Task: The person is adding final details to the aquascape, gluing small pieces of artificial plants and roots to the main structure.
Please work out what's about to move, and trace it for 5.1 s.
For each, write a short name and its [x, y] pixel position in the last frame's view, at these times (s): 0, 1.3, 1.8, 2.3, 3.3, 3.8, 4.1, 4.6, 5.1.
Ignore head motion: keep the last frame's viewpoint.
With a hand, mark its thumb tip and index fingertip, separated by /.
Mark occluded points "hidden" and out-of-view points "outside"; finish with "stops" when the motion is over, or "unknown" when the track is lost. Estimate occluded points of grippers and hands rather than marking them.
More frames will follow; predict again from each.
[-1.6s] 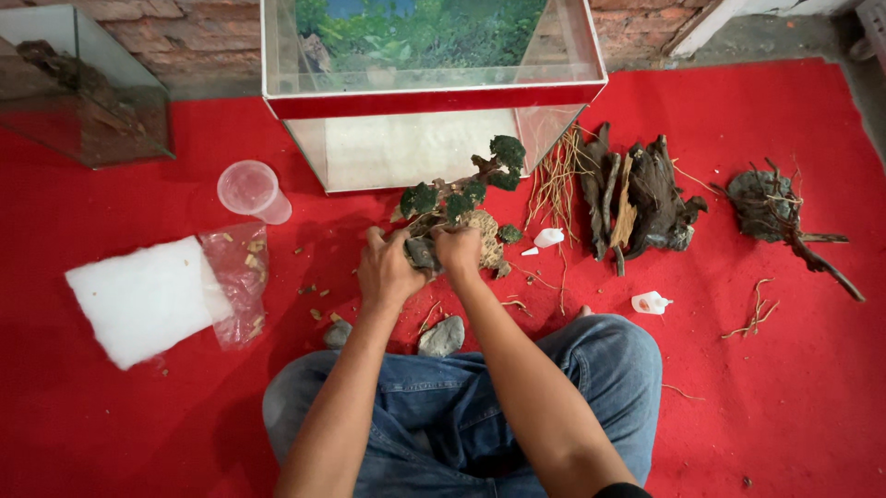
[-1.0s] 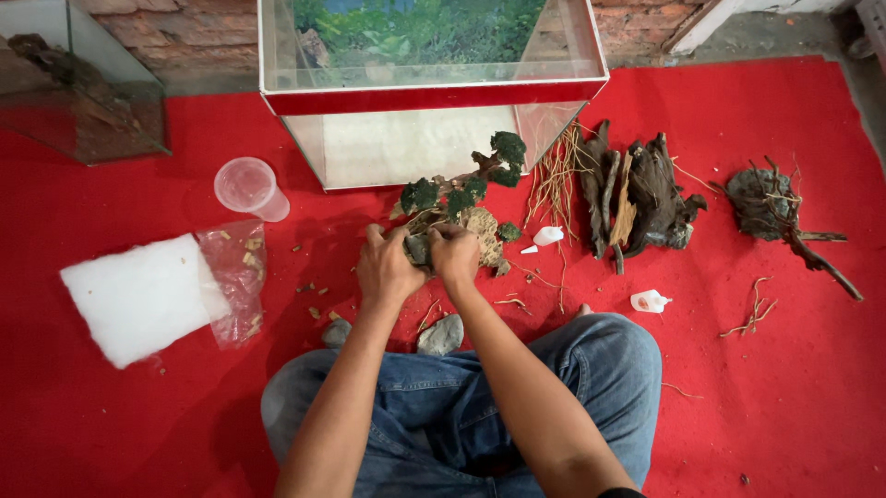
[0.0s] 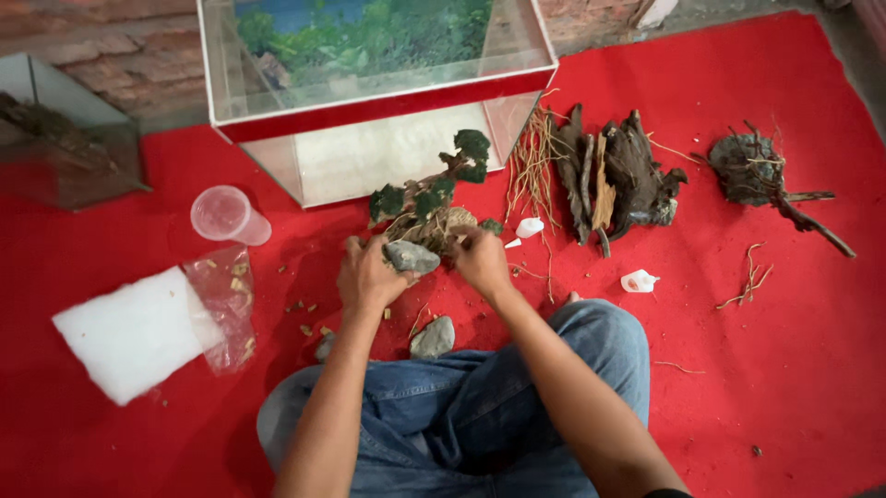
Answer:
miniature driftwood tree with moss and stone: [426, 221] [417, 260] [429, 261] [429, 262] [436, 268] stops
left hand: [414, 277]/[386, 241] [409, 323]/[380, 284] [415, 322]/[386, 283] [416, 325]/[387, 282] [415, 323]/[377, 287] stops
right hand: [452, 243]/[451, 233] [457, 259]/[464, 259] [474, 257]/[486, 257] [416, 279]/[415, 279] [490, 247]/[494, 237] [478, 252]/[484, 243] [478, 254]/[479, 250] [478, 263]/[478, 261] [471, 263]/[473, 260]

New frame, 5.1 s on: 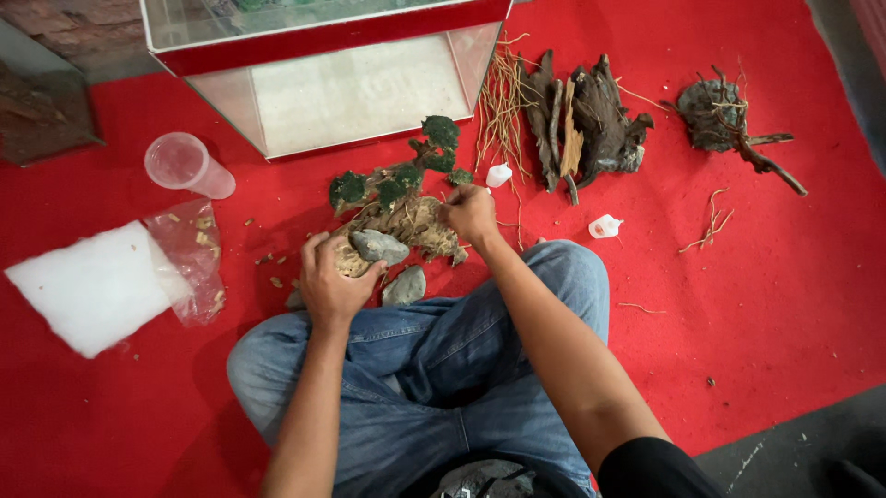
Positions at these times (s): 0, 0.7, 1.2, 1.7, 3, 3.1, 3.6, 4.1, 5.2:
miniature driftwood tree with moss and stone: [396, 216] [395, 216] [394, 216] [393, 218] [403, 214] [404, 211] [403, 219] [383, 239] [359, 239]
left hand: [381, 266]/[342, 238] [382, 266]/[343, 237] [380, 267]/[343, 239] [382, 266]/[342, 240] [379, 263]/[350, 215] [378, 264]/[351, 213] [379, 278]/[326, 270] [403, 267]/[400, 273] [377, 277]/[369, 274]
right hand: [440, 211]/[442, 209] [432, 212]/[431, 207] [429, 211]/[429, 205] [436, 203]/[431, 203] [451, 207]/[452, 212] [451, 207]/[452, 214] [450, 226]/[455, 238] [415, 267]/[425, 275] [479, 243]/[474, 235]

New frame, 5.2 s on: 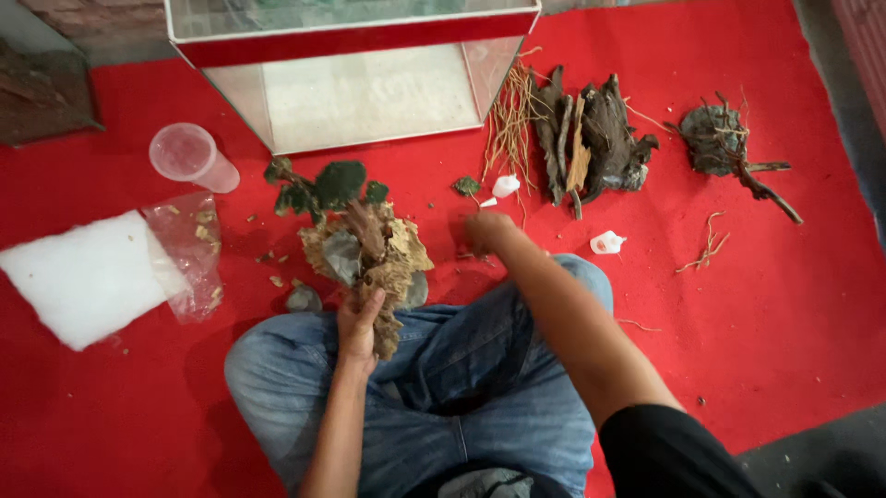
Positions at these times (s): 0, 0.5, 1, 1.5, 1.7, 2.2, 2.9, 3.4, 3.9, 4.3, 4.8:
short tan root piece: [473, 256] [448, 251] [417, 245] [414, 241] [412, 241] [406, 243] [430, 215] [448, 228] stops
thin curved root strand: hidden hidden [478, 221] [478, 221] [478, 221] [478, 221] hidden hidden hidden hidden [416, 224]
right hand: [481, 251]/[476, 243] [458, 242]/[455, 233] [408, 254]/[411, 245] [404, 252]/[405, 245] [397, 253]/[399, 247] [395, 253]/[395, 246] [438, 227]/[436, 225] [484, 212]/[490, 208] [477, 201]/[479, 204] [474, 208]/[488, 203] [415, 248]/[412, 241]

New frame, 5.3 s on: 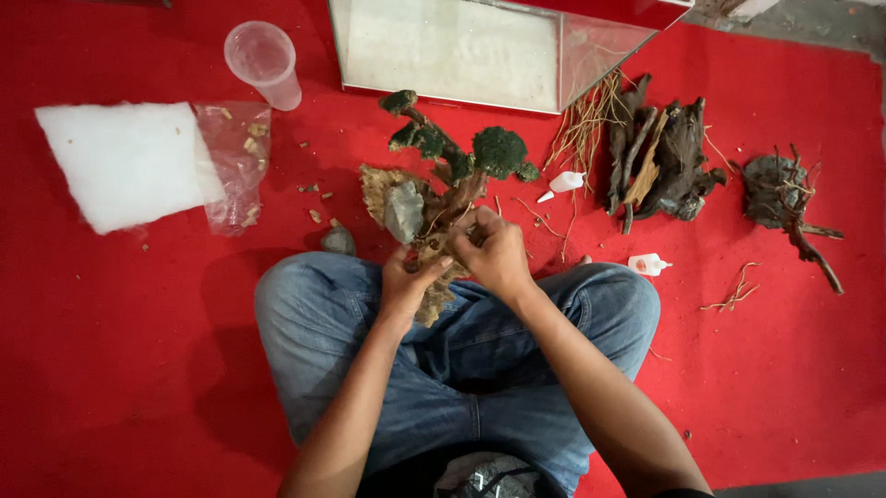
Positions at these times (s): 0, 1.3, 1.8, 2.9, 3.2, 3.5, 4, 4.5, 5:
left hand: [456, 257]/[435, 244] [440, 241]/[432, 237] [436, 237]/[430, 242] [433, 246]/[431, 239] [432, 243]/[432, 238] [426, 234]/[431, 237] stops
right hand: [453, 237]/[455, 231] [444, 233]/[452, 235] [439, 236]/[450, 238] [439, 240]/[453, 236] [439, 236]/[452, 233] [440, 236]/[452, 235] [434, 233]/[445, 233] [431, 221]/[440, 227] [443, 217]/[443, 226]

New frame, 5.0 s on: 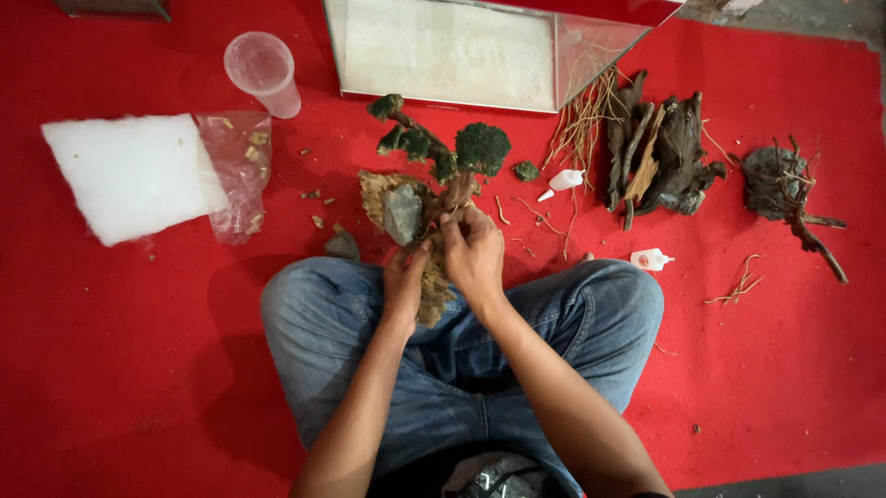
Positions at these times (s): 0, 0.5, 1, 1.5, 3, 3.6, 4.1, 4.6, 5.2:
miniature driftwood tree with moss and stone: [435, 210] [435, 211] [435, 210] [434, 209] [452, 205] [457, 205] [464, 212] [460, 210] [457, 203]
thin curved root strand: [450, 212] hidden hidden hidden [497, 215] [498, 207] [469, 196] [445, 200] [443, 195]
left hand: [434, 238]/[435, 242] [438, 240]/[437, 240] [435, 239]/[432, 240] [434, 234]/[431, 245] [464, 261]/[439, 255] [471, 254]/[442, 253] [446, 241]/[443, 245] [424, 240]/[432, 250] [418, 234]/[428, 249]
right hand: [445, 219]/[446, 228] [449, 219]/[449, 231] [441, 221]/[452, 228] [444, 222]/[452, 221] [489, 226]/[479, 209] [495, 226]/[484, 211] [496, 234]/[494, 221] [474, 249]/[477, 226] [573, 190]/[593, 161]

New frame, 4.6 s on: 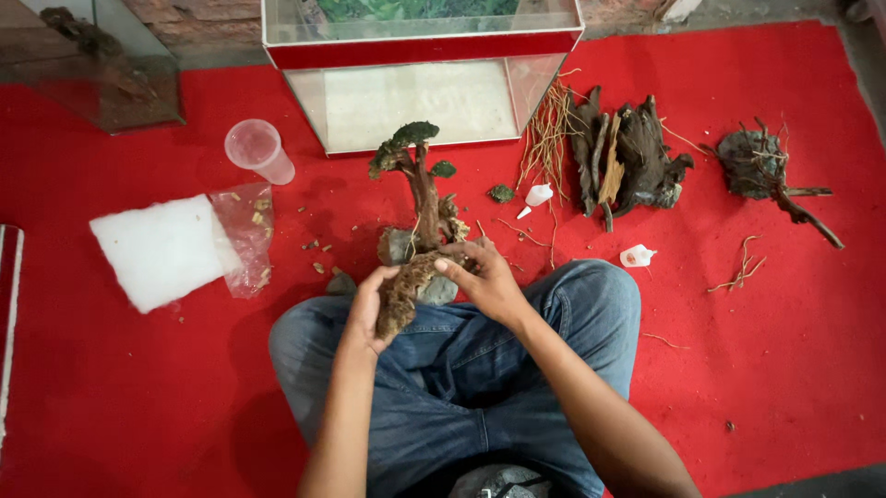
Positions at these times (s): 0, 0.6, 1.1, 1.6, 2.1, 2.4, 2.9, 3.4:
miniature driftwood tree with moss and stone: [426, 235] [425, 230] [423, 222] [436, 219] stops
white glue bottle with long nozzle: [537, 196] [537, 196] [539, 198] [528, 182] [476, 198] [471, 197] [463, 194] [461, 193]
thin curved root strand: [415, 230] [411, 225] [407, 214] [424, 214] stops
left hand: [401, 267]/[412, 276] [394, 262]/[407, 275] [390, 250]/[402, 266] [406, 248]/[415, 263] [408, 244]/[417, 261] stops
right hand: [440, 267]/[442, 246] [537, 203]/[550, 174] [537, 207]/[541, 192] [521, 200]/[531, 179] [479, 212]/[479, 191] [475, 211]/[475, 191] [468, 206]/[468, 187] [465, 204]/[466, 187]

